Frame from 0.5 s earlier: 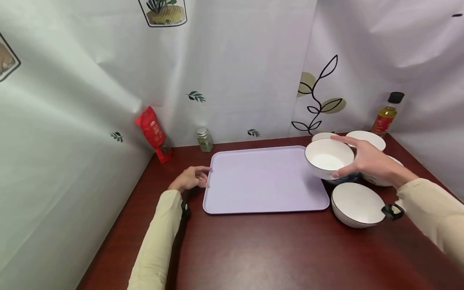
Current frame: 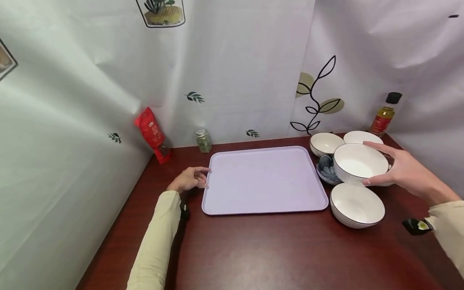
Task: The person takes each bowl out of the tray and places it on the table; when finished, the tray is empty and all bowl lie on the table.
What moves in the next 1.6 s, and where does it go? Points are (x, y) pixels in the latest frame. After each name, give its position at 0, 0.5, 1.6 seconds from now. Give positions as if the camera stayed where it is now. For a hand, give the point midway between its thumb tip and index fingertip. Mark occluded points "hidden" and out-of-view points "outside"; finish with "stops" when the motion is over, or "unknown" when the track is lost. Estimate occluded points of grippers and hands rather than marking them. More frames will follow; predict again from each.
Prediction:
white bowl with dark rim: (360, 164) (388, 177) hidden
right hand: (364, 162) (393, 174) unknown

